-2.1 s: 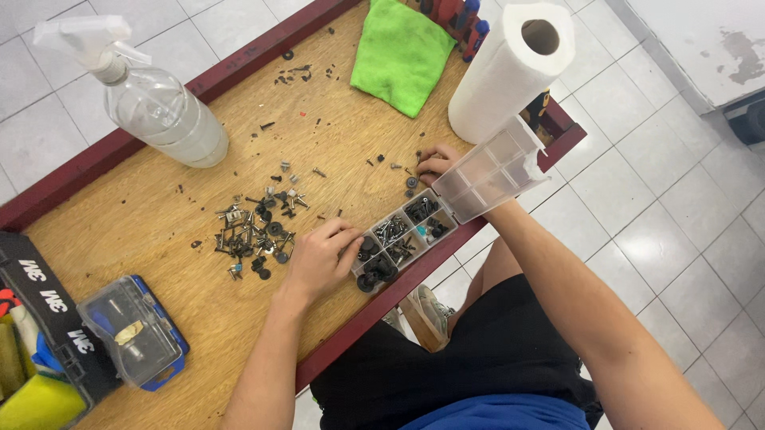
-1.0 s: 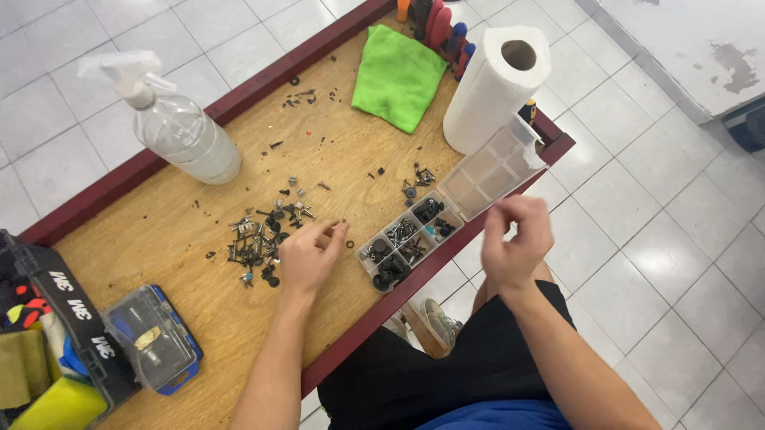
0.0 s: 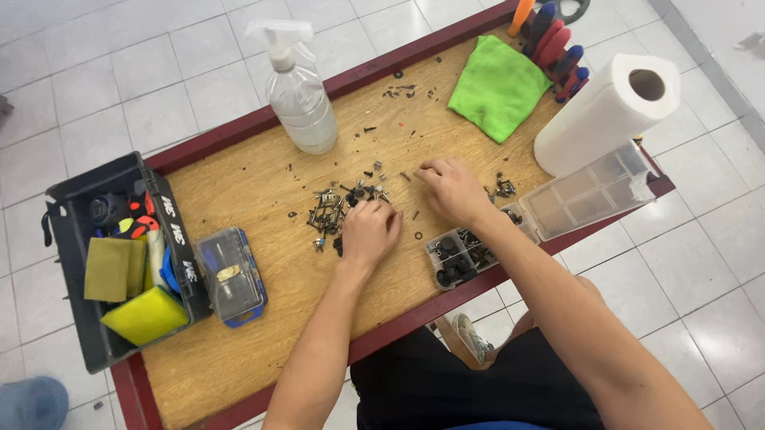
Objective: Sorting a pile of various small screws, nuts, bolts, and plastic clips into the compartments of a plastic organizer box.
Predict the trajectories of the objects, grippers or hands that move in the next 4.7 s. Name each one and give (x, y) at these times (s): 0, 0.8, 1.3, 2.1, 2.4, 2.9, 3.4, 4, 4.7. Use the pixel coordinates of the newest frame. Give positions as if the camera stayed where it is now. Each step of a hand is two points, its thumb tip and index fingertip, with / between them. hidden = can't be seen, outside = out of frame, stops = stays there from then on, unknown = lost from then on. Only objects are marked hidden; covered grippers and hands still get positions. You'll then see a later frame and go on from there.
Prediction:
small silver fastener: hidden (401, 195) (428, 216) hidden hidden hidden hidden hidden hidden
silver square clip nut: hidden hidden hidden hidden hidden (425, 206) (416, 209) (472, 257) (507, 239)
left hand: (401, 217)/(395, 219) (398, 195)/(400, 184) (431, 221)/(429, 210) (390, 200)/(382, 184) (400, 206)/(398, 203) (409, 208)/(410, 202) (418, 214)/(414, 206) (473, 265)/(471, 253) (450, 236)/(447, 236)
right hand: (432, 193)/(418, 176) (405, 203)/(399, 177) (437, 223)/(428, 217) (508, 251)/(500, 246) (490, 251)/(481, 247) (491, 260)/(485, 259) (494, 266)/(488, 264) (476, 271)/(475, 259) (509, 247)/(512, 236)

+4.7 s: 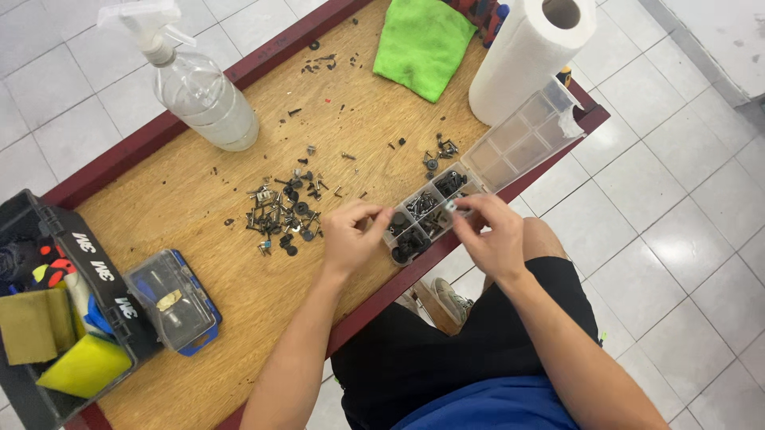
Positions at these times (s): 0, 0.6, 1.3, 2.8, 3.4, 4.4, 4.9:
left hand: (395, 213)/(393, 214) (314, 186)/(301, 171) (292, 199)/(279, 185) (287, 191)/(280, 182) (303, 197)/(303, 195) (387, 218)/(388, 214) (389, 218)/(388, 217)
right hand: (454, 213)/(455, 201) (447, 201)/(439, 195) (298, 182)/(289, 175) (460, 189)/(458, 186) (462, 209)/(461, 217) (394, 218)/(389, 215) (394, 220)/(391, 219)

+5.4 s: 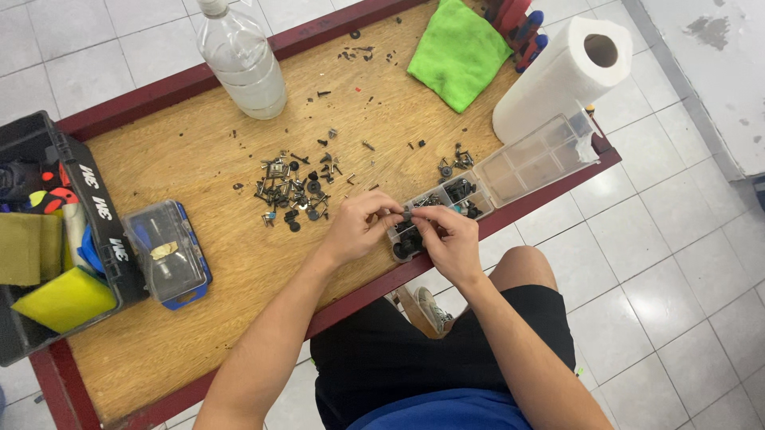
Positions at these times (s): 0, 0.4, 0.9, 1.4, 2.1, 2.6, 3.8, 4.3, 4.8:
dark screw with metal clip: (406, 215) (401, 211) (393, 215) (393, 217) (391, 217) (391, 219) (394, 221) (456, 191) hidden
left hand: (404, 216)/(406, 212) (405, 220)/(398, 211) (403, 225)/(398, 208) (404, 229)/(400, 208) (403, 223)/(397, 211) (403, 222)/(398, 213) (404, 225)/(397, 215) (386, 212)/(380, 213) (383, 212)/(379, 213)
right hand: (414, 215)/(411, 212) (410, 216)/(406, 203) (404, 219)/(403, 207) (403, 220)/(404, 210) (397, 219)/(405, 203) (398, 220)/(407, 206) (403, 222)/(408, 213) (457, 194)/(457, 190) (451, 204)/(449, 202)

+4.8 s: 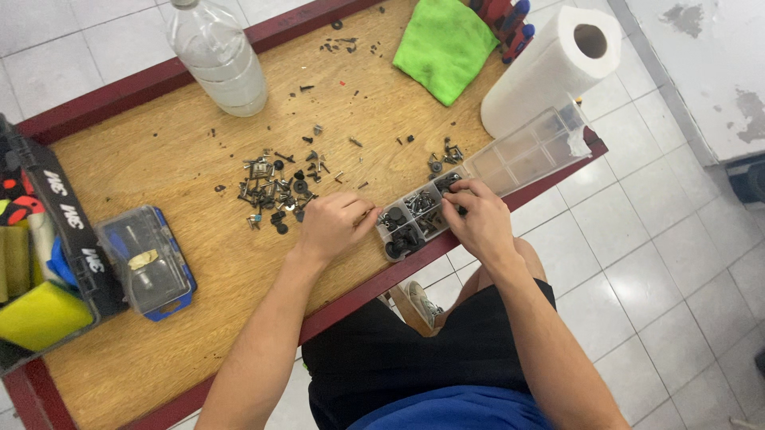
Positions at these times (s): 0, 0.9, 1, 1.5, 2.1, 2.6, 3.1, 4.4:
small black screw: hidden hidden hidden (381, 199) (465, 182) hidden hidden hidden
left hand: (377, 209)/(372, 210) (322, 183)/(313, 172) (316, 181)/(317, 174) (374, 201)/(381, 206) (383, 211)/(385, 209) (345, 186)/(343, 186) (325, 168)/(317, 147) (397, 229)/(397, 204)
right hand: (444, 199)/(442, 196) (386, 217)/(380, 215) (386, 218)/(380, 216) (389, 215)/(382, 202) (470, 187)/(467, 183) (459, 192)/(458, 185) (417, 222)/(412, 219) (404, 222)/(398, 211)

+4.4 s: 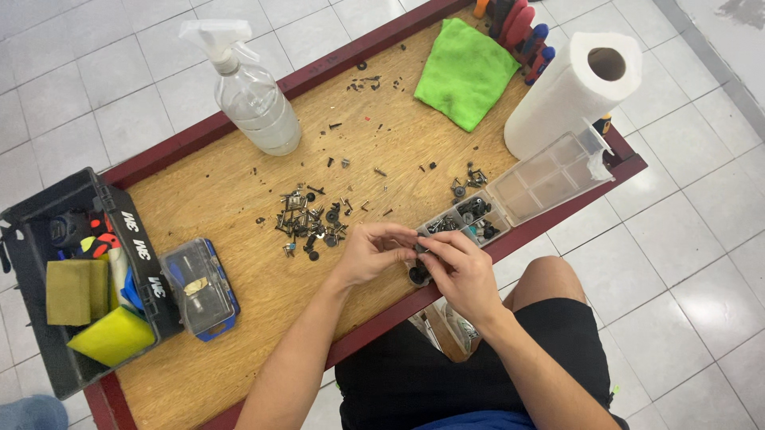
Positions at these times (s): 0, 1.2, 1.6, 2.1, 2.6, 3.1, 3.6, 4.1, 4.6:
dark round-headed fastener: (420, 247) (483, 196) hidden hidden hidden hidden hidden hidden hidden
short silver wide-headed screw: (345, 162) (345, 162) (345, 162) (345, 162) (399, 199) (461, 242) (482, 228) hidden hidden
left hand: (419, 258)/(418, 233) (409, 232)/(409, 228) (379, 211)/(378, 209) (340, 165)/(333, 146) (366, 171)/(364, 164) (476, 258)/(475, 236) (368, 263)/(364, 254) (344, 253)/(324, 238) (336, 250)/(336, 246)
right hand: (423, 252)/(417, 242) (490, 205)/(484, 196) (467, 222)/(459, 215) (459, 238)/(451, 235) (460, 237)/(454, 235) (473, 251)/(475, 243) (491, 238)/(491, 231) (454, 227)/(453, 225) (466, 217)/(464, 216)

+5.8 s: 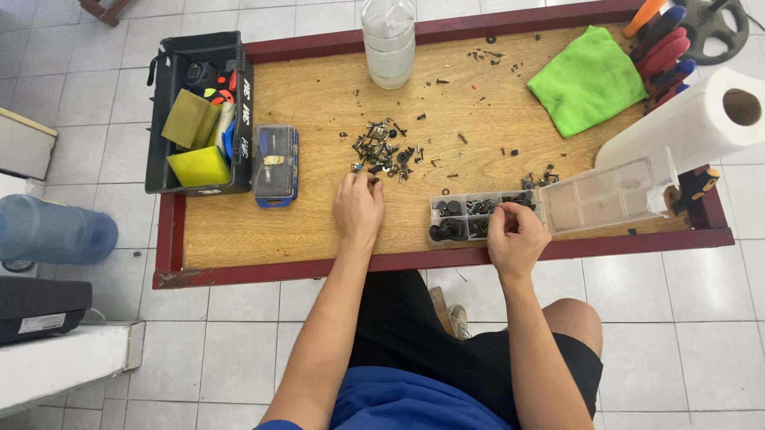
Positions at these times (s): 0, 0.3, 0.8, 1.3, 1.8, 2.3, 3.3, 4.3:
black plastic clip: (373, 180) (433, 197) (457, 204) hidden hidden hidden hidden hidden
left hand: (380, 186)/(374, 179) (431, 195)/(437, 195) (450, 202)/(456, 201) (413, 162)/(411, 158) (457, 196)/(458, 189) (422, 173)/(428, 165) (450, 184)/(453, 181) (418, 155)/(420, 142)
right hand: (500, 209)/(500, 207) (494, 205)/(495, 202) (464, 205)/(464, 203) (462, 202)/(464, 212) (459, 205)/(467, 195) (461, 205)/(455, 202) (462, 205)/(467, 193) (487, 227)/(485, 225)

